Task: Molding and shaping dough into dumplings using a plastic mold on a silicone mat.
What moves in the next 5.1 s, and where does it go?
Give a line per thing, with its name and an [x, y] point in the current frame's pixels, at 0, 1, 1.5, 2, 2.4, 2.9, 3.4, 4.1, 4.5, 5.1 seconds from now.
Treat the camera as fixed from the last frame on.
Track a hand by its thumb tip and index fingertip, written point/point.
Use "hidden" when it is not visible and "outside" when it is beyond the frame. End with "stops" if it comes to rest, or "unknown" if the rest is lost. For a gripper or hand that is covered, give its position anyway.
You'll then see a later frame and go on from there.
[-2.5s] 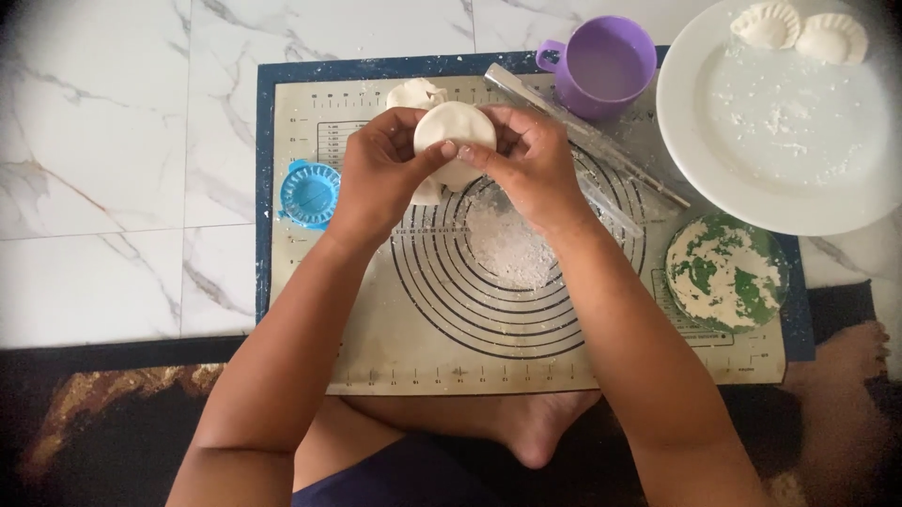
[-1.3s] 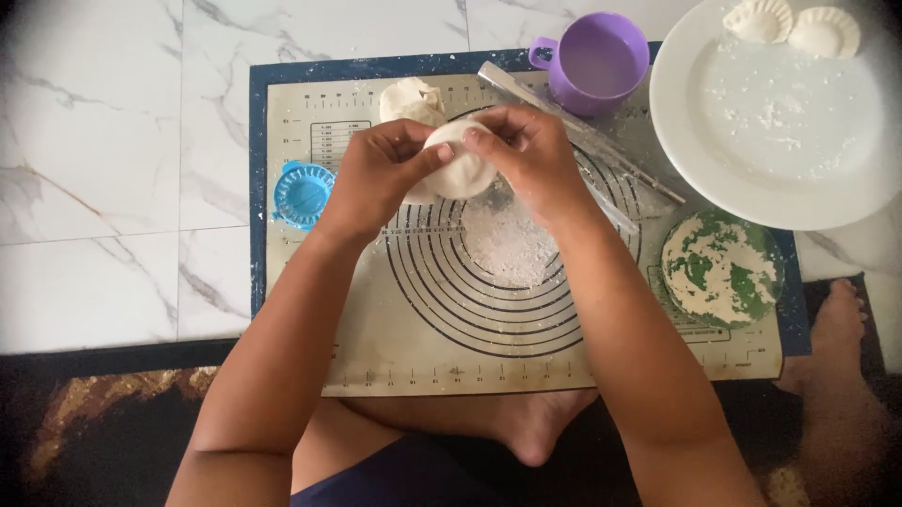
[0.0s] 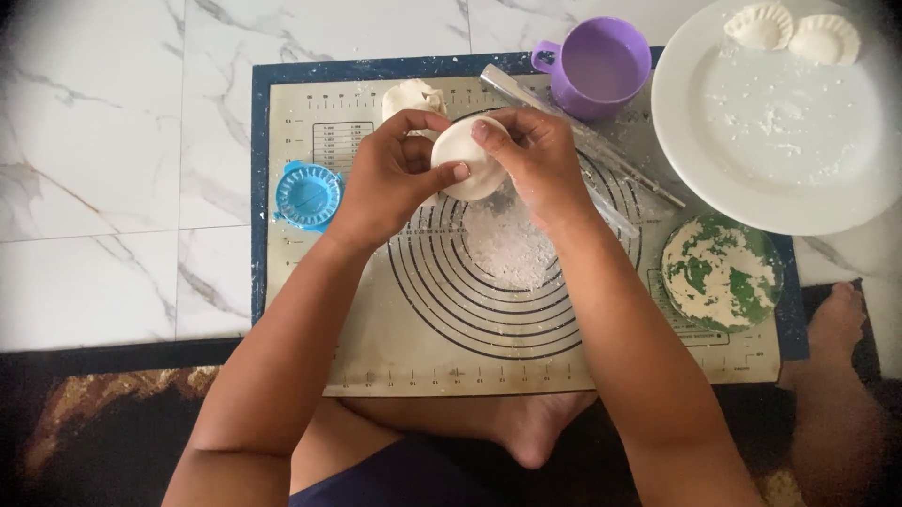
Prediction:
flat round dough wrapper: [469, 158] [473, 139] [472, 142] [474, 146] [470, 139] [470, 136] [474, 141] [467, 153] [463, 167] [465, 165]
left hand: [468, 175]/[450, 127] [455, 172]/[438, 113] [453, 172]/[439, 124] [456, 164]/[447, 129] [467, 160]/[451, 117] [458, 167]/[442, 106] [463, 174]/[443, 106] [447, 144]/[435, 124] [453, 147]/[439, 121] [454, 154]/[437, 124]
right hand: [468, 128]/[476, 134] [481, 146]/[488, 108] [471, 163]/[491, 99] [454, 156]/[478, 122] [467, 128]/[481, 111] [482, 133]/[489, 94] [486, 135]/[492, 108] [459, 172]/[473, 125] [460, 159]/[469, 137] [461, 140]/[467, 144]

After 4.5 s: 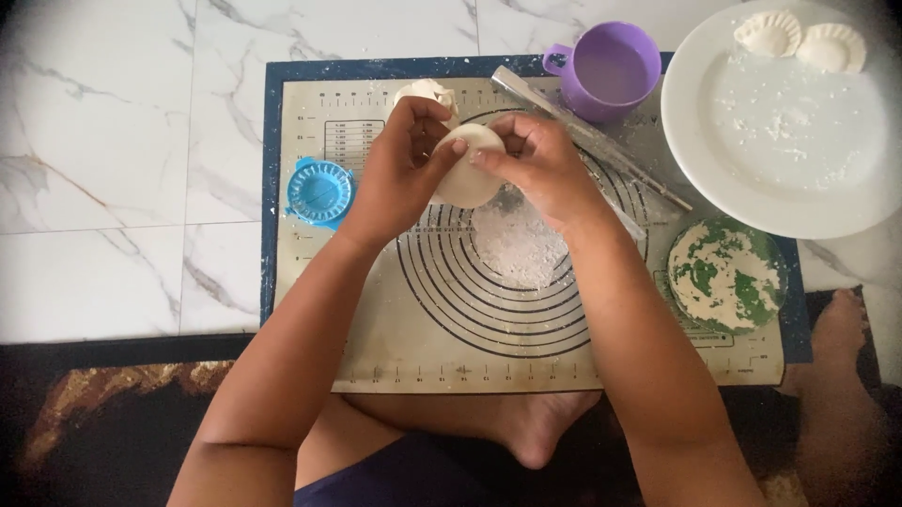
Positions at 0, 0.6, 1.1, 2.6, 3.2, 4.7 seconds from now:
flat round dough wrapper: [469, 166] [471, 165] [480, 156] [479, 158] [487, 147] [480, 154]
right hand: [467, 158]/[475, 137] [469, 140]/[474, 143] [486, 125]/[489, 132] [483, 130]/[486, 126] [480, 158]/[501, 105] [481, 141]/[485, 134]

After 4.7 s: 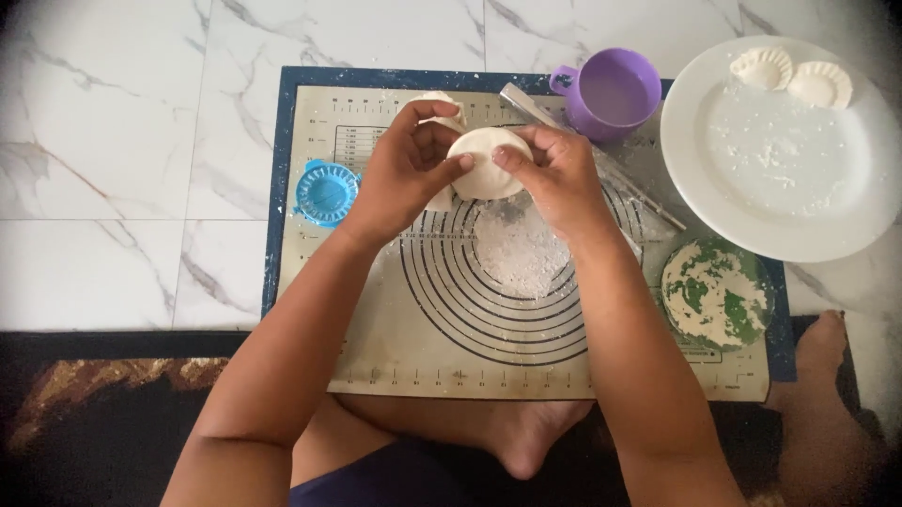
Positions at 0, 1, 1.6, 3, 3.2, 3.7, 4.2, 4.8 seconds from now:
flat round dough wrapper: [489, 163] [470, 155] [477, 174] [487, 163] [491, 162] [490, 171] [492, 172] [494, 177]
left hand: [469, 165]/[455, 115] [454, 139]/[437, 120] [476, 153]/[469, 153] [476, 160]/[473, 157] [478, 163]/[473, 156] [479, 163]/[471, 156] [484, 165]/[478, 160] [481, 166]/[482, 161]
right hand: [491, 151]/[494, 145] [493, 157]/[493, 151] [488, 145]/[494, 141] [494, 148]/[500, 137] [494, 154]/[507, 131] [487, 149]/[498, 144] [500, 140]/[505, 155] [494, 144]/[495, 148]

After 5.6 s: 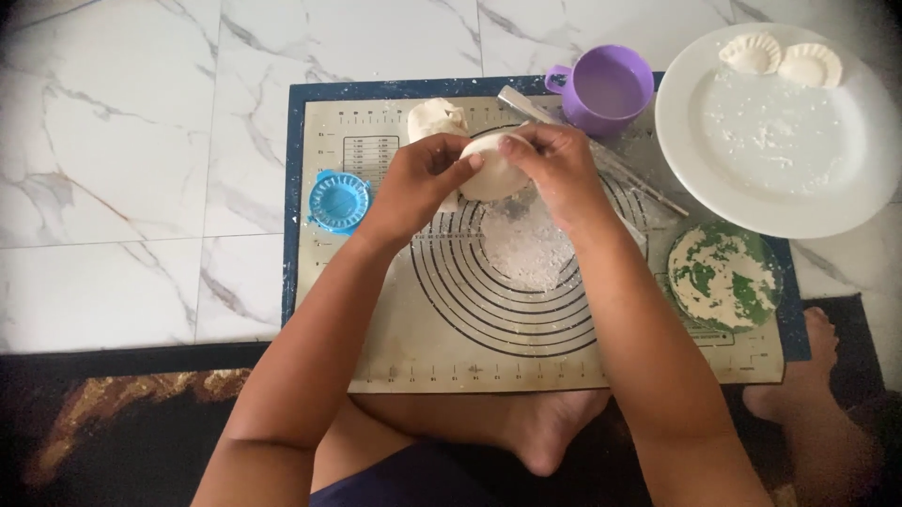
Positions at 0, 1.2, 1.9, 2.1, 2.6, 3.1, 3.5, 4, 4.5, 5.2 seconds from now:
flat round dough wrapper: [495, 166] [488, 169] [515, 127] [524, 125] [526, 110] [542, 96] [500, 139] [496, 147] [497, 150] [480, 163]
blue plastic dumpling mold: [338, 201] [338, 201] [338, 201] [338, 201] [358, 215] [476, 144] [476, 136] [466, 145] [460, 148] [454, 137]
left hand: [479, 161]/[478, 154] [475, 166]/[471, 151] [389, 113]/[380, 102] [367, 177]/[323, 170] [368, 191]/[334, 176] [410, 138]/[425, 123] [440, 153]/[453, 138] [446, 156]/[457, 137] [444, 157]/[459, 137] [466, 166]/[451, 136]
right hand: [495, 140]/[502, 154] [495, 139]/[488, 136] [543, 114]/[525, 89] [536, 116]/[545, 97] [591, 83]/[557, 78] [578, 106]/[563, 70] [515, 141]/[520, 104] [492, 140]/[513, 112] [480, 155]/[505, 109] [480, 152]/[484, 129]

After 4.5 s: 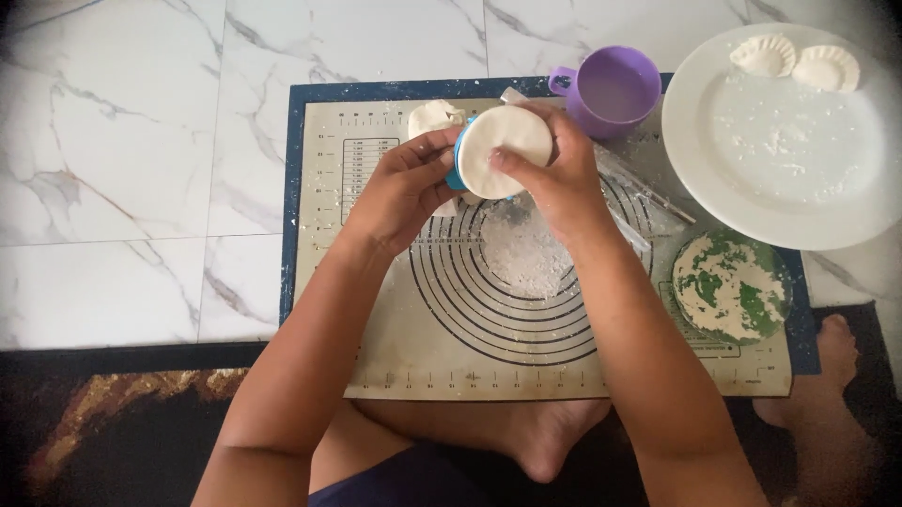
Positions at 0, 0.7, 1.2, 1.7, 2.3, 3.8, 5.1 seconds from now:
flat round dough wrapper: [503, 151] [486, 164] [504, 146] [494, 151] [488, 148] [457, 138] hidden
blue plastic dumpling mold: [459, 155] [454, 145] [467, 153] [479, 153] [479, 159] [459, 150] [489, 169]
strip of dough trimmings: hidden hidden hidden hidden hidden [505, 134] [497, 200]
left hand: [449, 157]/[465, 136] [471, 167]/[457, 136] [457, 164]/[464, 133] [460, 164]/[470, 128] [474, 172]/[470, 137] [458, 166]/[448, 134] [463, 190]/[471, 157]
right hand: [485, 156]/[512, 108] [485, 153]/[490, 129] [511, 132]/[515, 122] [488, 141]/[489, 141] [472, 170]/[473, 149] [512, 133]/[509, 114] [460, 236]/[467, 142]

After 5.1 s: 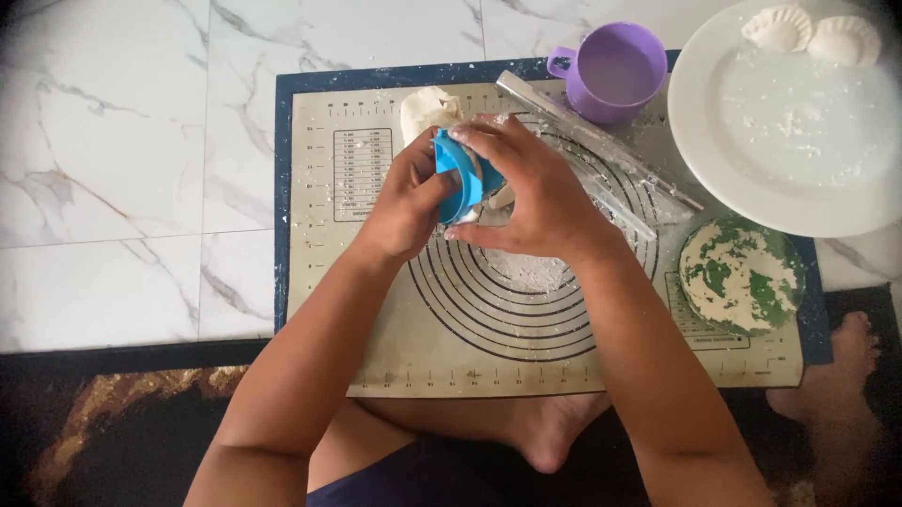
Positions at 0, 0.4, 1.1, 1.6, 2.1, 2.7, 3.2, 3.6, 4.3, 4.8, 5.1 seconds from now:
blue plastic dumpling mold: [462, 176] [457, 172] [436, 156] [428, 149] [449, 159] [439, 150] [419, 132] [405, 124] stops
small dough lump: hidden hidden hidden hidden hidden hidden [468, 176] [468, 176] [468, 176] [473, 173] [495, 142]
strip of dough trimmings: [498, 201] [498, 201] [498, 201] [498, 201] [498, 201] [498, 201] [498, 201] [477, 159] [471, 166] [482, 178] [490, 186]
left hand: [457, 182]/[465, 147] [461, 176]/[464, 147] [437, 150]/[442, 135] [419, 134]/[427, 127] [436, 143]/[448, 152] [425, 132]/[440, 132] [402, 121]/[413, 116] [386, 114]/[401, 111] [385, 119]/[400, 112] [392, 119]/[406, 114] [391, 116]/[400, 109]
right hand: [455, 230]/[458, 131] [452, 219]/[456, 137] [450, 186]/[455, 136] [458, 168]/[455, 155] [477, 157]/[480, 147] [467, 167]/[465, 154] [489, 215]/[514, 151] [497, 184]/[505, 165] [467, 188]/[498, 122] [475, 188]/[486, 159] [498, 156]/[496, 134]

